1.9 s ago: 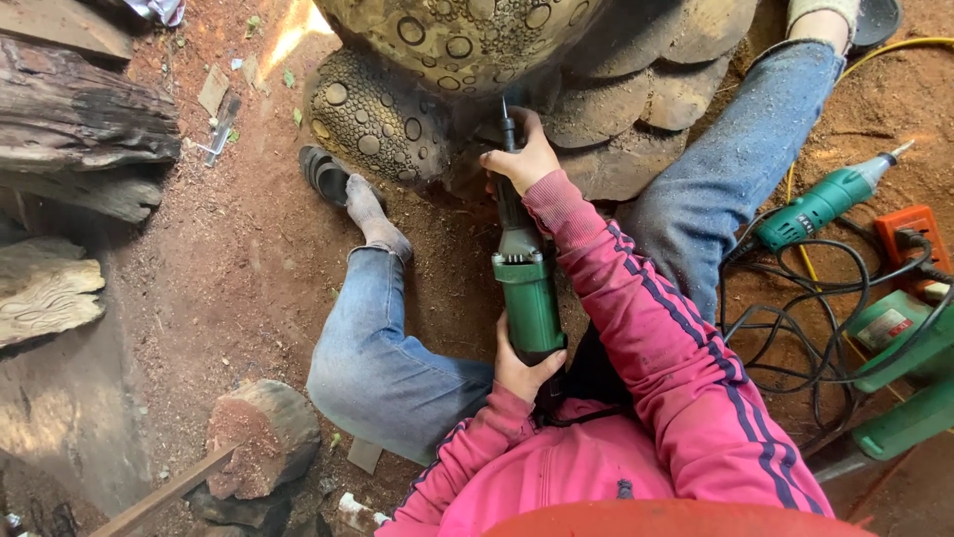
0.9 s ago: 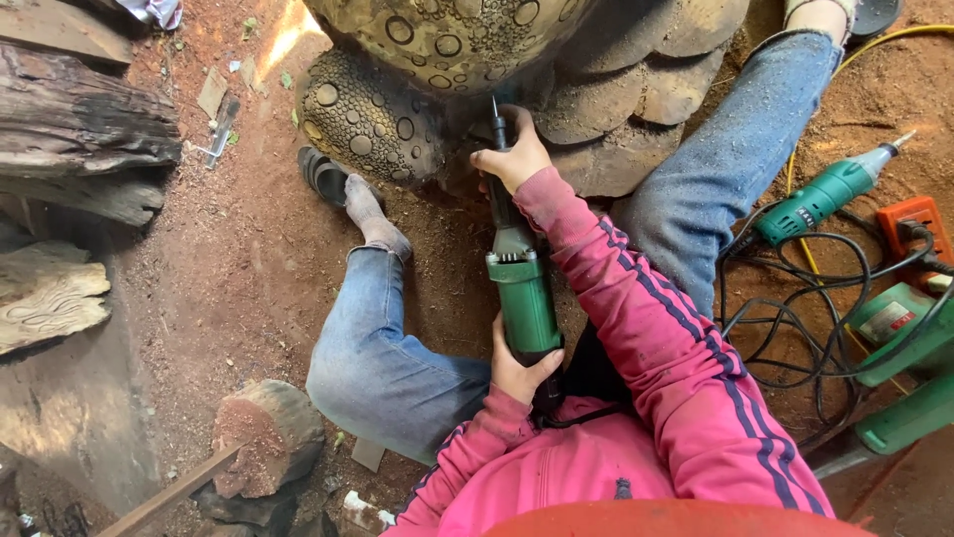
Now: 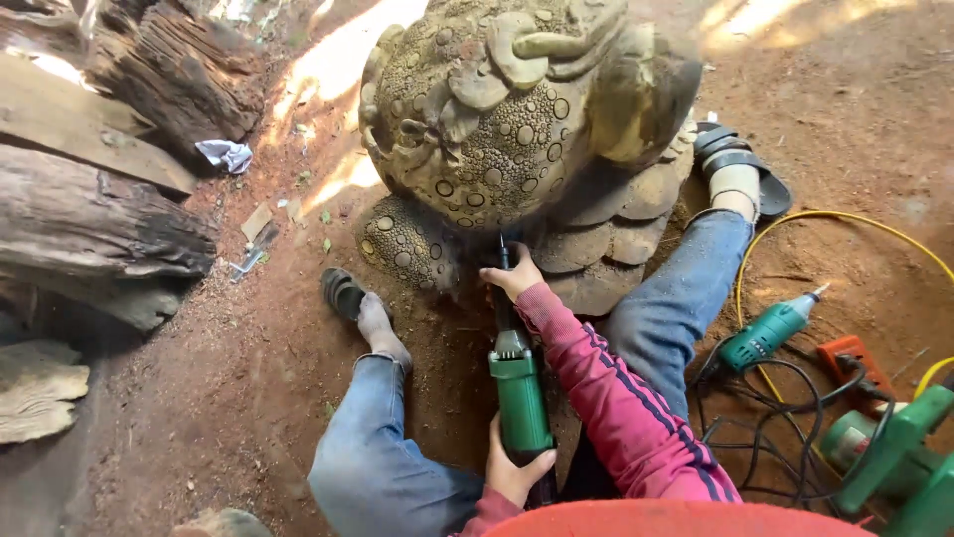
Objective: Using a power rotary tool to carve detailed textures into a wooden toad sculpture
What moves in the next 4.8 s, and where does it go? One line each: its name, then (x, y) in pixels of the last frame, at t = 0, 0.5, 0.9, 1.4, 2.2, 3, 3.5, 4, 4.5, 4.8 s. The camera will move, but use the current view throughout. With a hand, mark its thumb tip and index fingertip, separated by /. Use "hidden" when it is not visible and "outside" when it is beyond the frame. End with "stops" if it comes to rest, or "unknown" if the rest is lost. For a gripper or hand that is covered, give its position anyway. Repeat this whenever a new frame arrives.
large green rotary die grinder: (514, 373) (511, 389) (525, 423) (528, 354) (518, 307) (514, 303) stops
left hand: (549, 458)/(507, 411) (537, 477)/(500, 424) (550, 479)/(506, 422) (559, 434)/(511, 379) (559, 385)/(505, 331) (555, 381)/(502, 328) stops
right hand: (485, 274)/(507, 248) (491, 290)/(511, 274) (508, 333)/(518, 330) (507, 264)/(520, 255) (486, 206)/(503, 189) (475, 201)/(492, 186) (465, 202)/(487, 186) (472, 200)/(490, 185) (478, 194)/(494, 183) (479, 194)/(495, 185)

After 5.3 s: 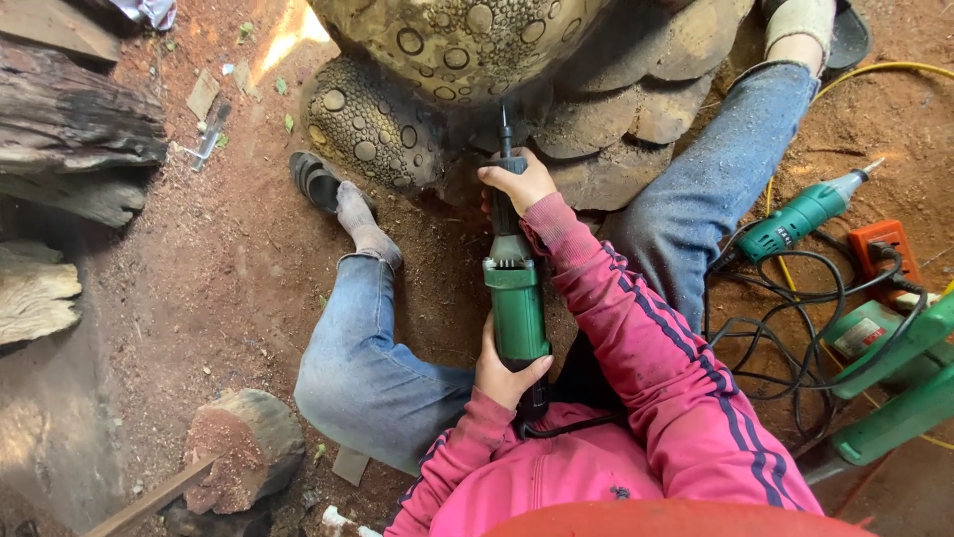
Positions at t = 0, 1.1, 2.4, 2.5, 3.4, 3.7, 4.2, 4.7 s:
left hand: (556, 357)/(498, 306) (554, 354)/(495, 299) (555, 350)/(496, 294) (553, 351)/(494, 296) (554, 352)/(494, 296) (554, 349)/(497, 291) (543, 364)/(499, 308) outside
right hand: (480, 174)/(495, 164) (481, 168)/(496, 162) (482, 166)/(501, 161) (486, 163)/(503, 159) (484, 164)/(502, 162) (483, 169)/(506, 167) (483, 178)/(499, 161) (507, 181)/(509, 165)

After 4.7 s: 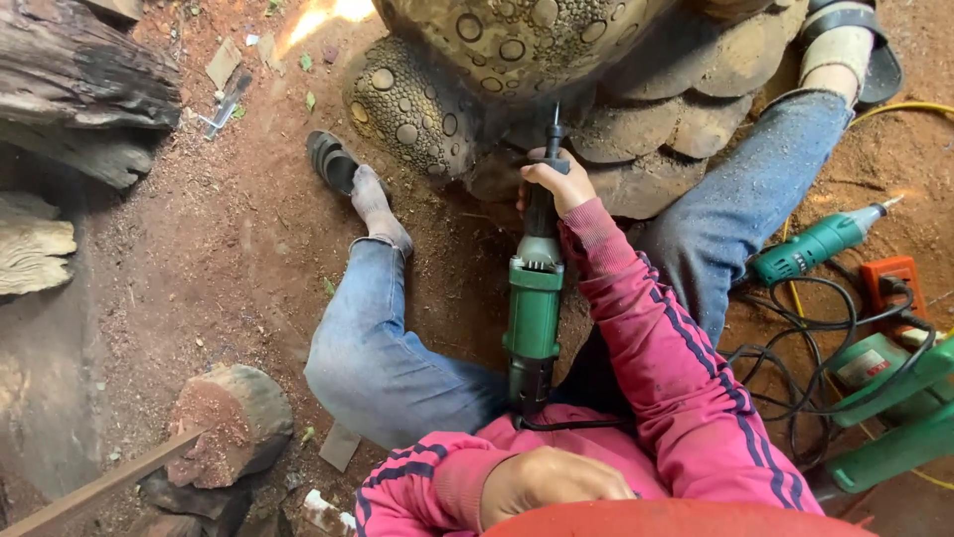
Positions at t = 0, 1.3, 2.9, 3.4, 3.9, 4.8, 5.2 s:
left hand: outside/(593, 535) (595, 526)/(587, 530) (429, 510)/(429, 529) unknown
right hand: (530, 170)/(532, 155) (521, 168)/(525, 154) (514, 169)/(521, 151) (512, 167)/(517, 150) (514, 169)/(516, 154) (508, 158)/(522, 139) (506, 155)/(521, 139)

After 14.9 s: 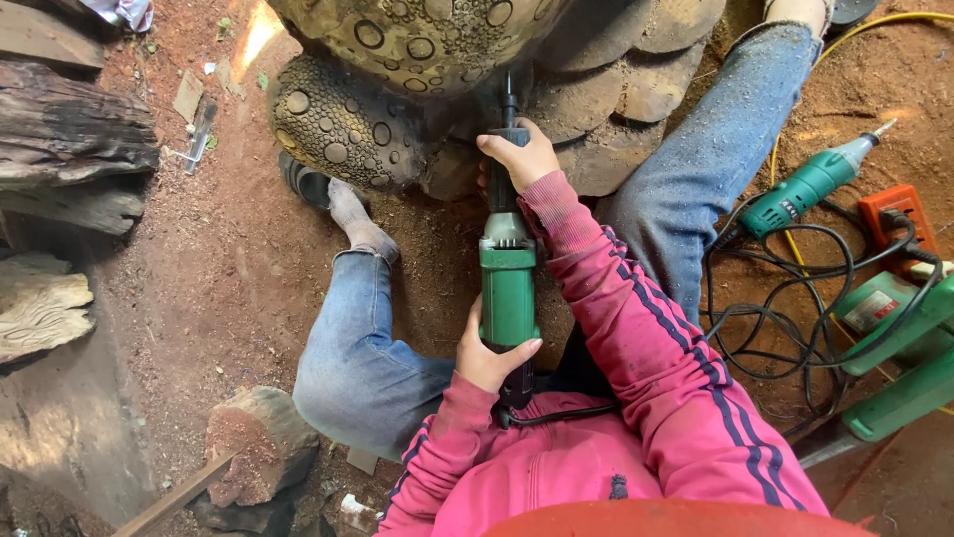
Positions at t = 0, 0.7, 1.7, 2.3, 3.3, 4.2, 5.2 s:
left hand: (543, 342)/(490, 287) (554, 345)/(499, 293) (556, 342)/(500, 294) (560, 340)/(502, 292) (565, 342)/(508, 295) stops

